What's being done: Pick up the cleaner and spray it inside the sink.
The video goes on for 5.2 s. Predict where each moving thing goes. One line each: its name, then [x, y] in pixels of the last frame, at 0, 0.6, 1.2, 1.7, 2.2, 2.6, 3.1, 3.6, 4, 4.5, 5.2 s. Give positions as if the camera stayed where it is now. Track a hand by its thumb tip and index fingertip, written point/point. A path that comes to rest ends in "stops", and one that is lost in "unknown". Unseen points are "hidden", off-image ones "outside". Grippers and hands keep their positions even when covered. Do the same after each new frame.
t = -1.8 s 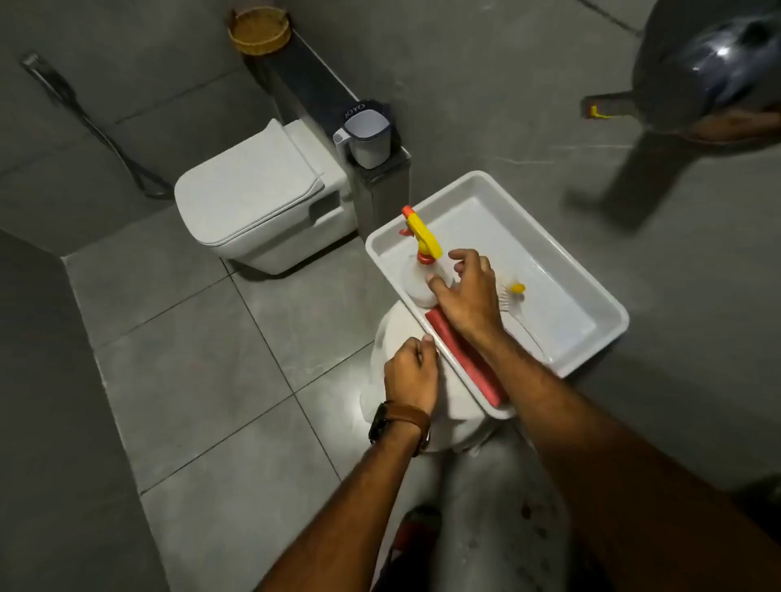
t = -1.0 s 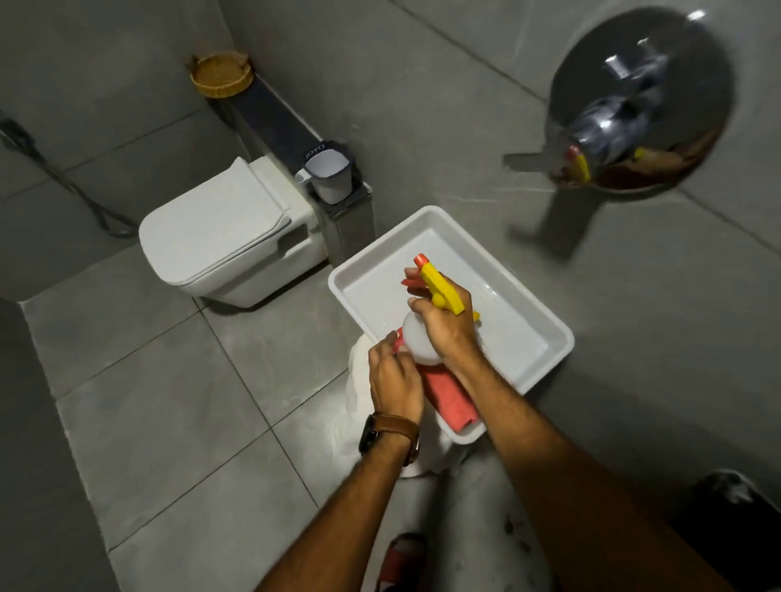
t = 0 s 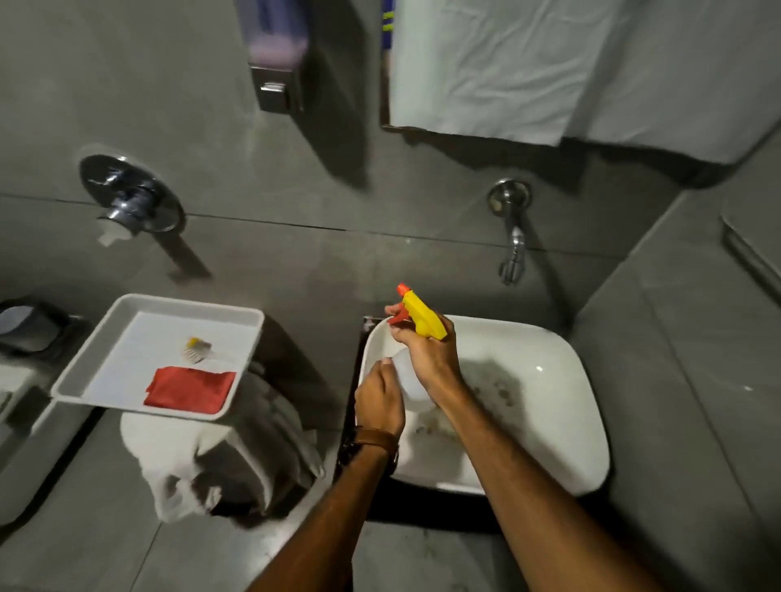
white spray bottle with yellow nozzle: [415, 360] [554, 554] [499, 444] [574, 464] [569, 525] [477, 491] [517, 436] [585, 500] [510, 493] [336, 412] [144, 370]
left hand: [383, 360]/[401, 372] [371, 402]/[358, 374] [367, 403]/[359, 371] [369, 401]/[359, 372] [369, 402]/[360, 373] [368, 402]/[359, 373] [365, 413]/[360, 372] [367, 418]/[358, 373] [352, 412]/[338, 380] [190, 415]/[170, 396] [134, 411]/[106, 417]
right hand: [397, 333]/[395, 290] [501, 447]/[495, 445] [464, 358]/[467, 393] [531, 383]/[542, 414] [526, 427]/[531, 455] [445, 399]/[451, 427] [495, 353]/[499, 378] [550, 412]/[554, 434] [462, 407]/[458, 407] [266, 363]/[257, 342] [84, 363]/[82, 351]

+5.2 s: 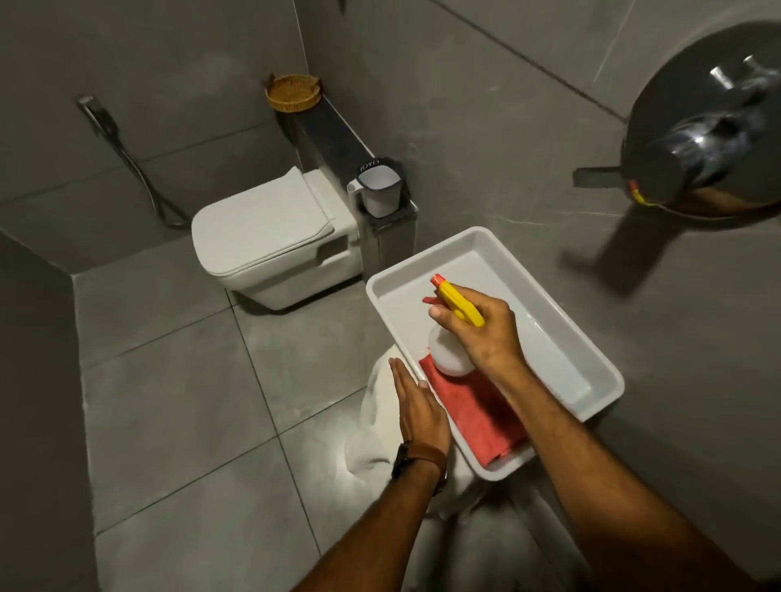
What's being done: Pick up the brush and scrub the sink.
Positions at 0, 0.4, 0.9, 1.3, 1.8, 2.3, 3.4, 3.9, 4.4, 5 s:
white spray bottle with yellow nozzle: [453, 336] [417, 315] stops
white and yellow scrub brush: [507, 356] [507, 356] [510, 361] [528, 355] [733, 476] outside outside outside outside outside
left hand: [419, 382]/[393, 359] [428, 376]/[401, 353] [429, 378]/[401, 355] [443, 376]/[414, 355] [707, 504]/[671, 442] outside outside outside outside outside
right hand: [436, 311]/[440, 291] [401, 296]/[407, 265] [518, 378]/[534, 375] [541, 384]/[550, 374] [775, 538]/[757, 499] outside outside outside unknown

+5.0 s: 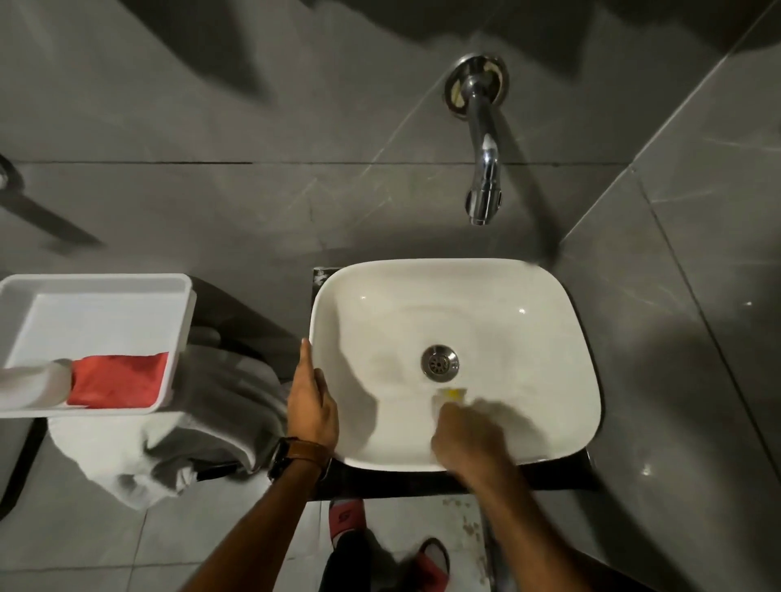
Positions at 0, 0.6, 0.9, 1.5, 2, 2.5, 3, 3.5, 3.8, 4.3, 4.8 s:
white and yellow scrub brush: [450, 402] [520, 315] [344, 308] [458, 270] [374, 429] [359, 353] [375, 385] [419, 416] [462, 327] [373, 336] [539, 294]
right hand: [446, 427]/[443, 422] [492, 350]/[511, 322] [353, 346]/[351, 311] [448, 320]/[455, 276] [394, 444]/[381, 435] [374, 381]/[369, 376] [395, 421]/[390, 408] [433, 447]/[427, 425] [472, 353]/[476, 338] [393, 357]/[386, 350] [550, 325]/[545, 306]

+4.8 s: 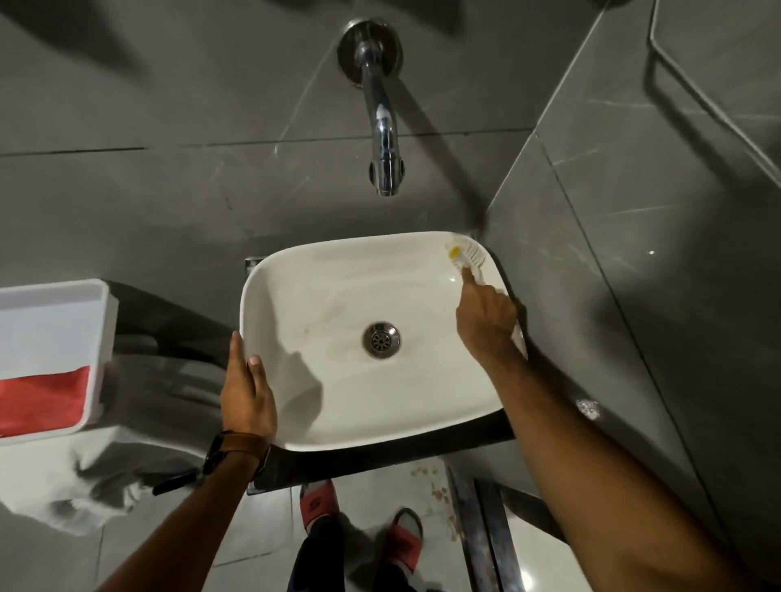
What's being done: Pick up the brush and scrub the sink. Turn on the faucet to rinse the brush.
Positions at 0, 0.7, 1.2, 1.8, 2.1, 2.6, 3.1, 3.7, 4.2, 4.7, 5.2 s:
white and yellow scrub brush: [465, 260] [355, 370] [346, 327] [391, 325] [409, 267] [412, 256] [412, 251] [399, 244] [406, 239] [405, 244] [376, 334]
left hand: [256, 355]/[235, 333] [255, 355]/[237, 333] [254, 355]/[235, 333] [318, 274]/[330, 270] [370, 177]/[374, 170] [368, 170]/[373, 166] [395, 159]/[382, 157] [395, 165]/[381, 159] [396, 167]/[383, 160] [397, 165]/[382, 166] [371, 171]/[362, 191]
right hand: [476, 289]/[472, 272] [368, 393]/[366, 384] [356, 357]/[353, 342] [409, 339]/[401, 348] [426, 285]/[413, 296] [420, 274]/[413, 279] [424, 265]/[417, 276] [421, 245]/[414, 270] [421, 250]/[415, 255] [420, 254]/[415, 260] [395, 353]/[388, 351]

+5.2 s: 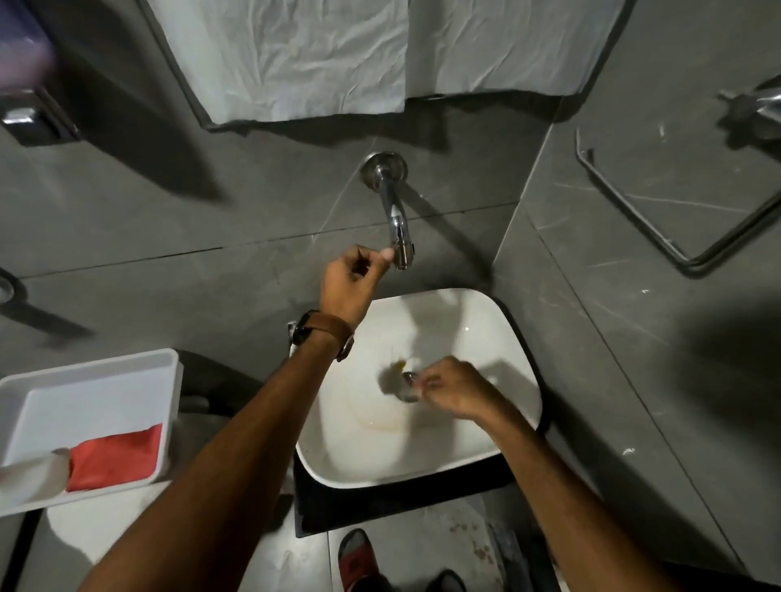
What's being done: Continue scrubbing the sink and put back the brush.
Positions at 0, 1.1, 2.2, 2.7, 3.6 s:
white and yellow scrub brush: [403, 378] [432, 376] [397, 405] [184, 413] [111, 419]
left hand: [390, 252]/[384, 265] [295, 388]/[286, 372] [286, 455]/[264, 427] [98, 505]/[77, 502] [82, 483]/[42, 497]
right hand: [420, 393]/[414, 393] [430, 405]/[429, 406] [417, 426]/[406, 415] [204, 421]/[200, 407] [142, 419]/[124, 410]

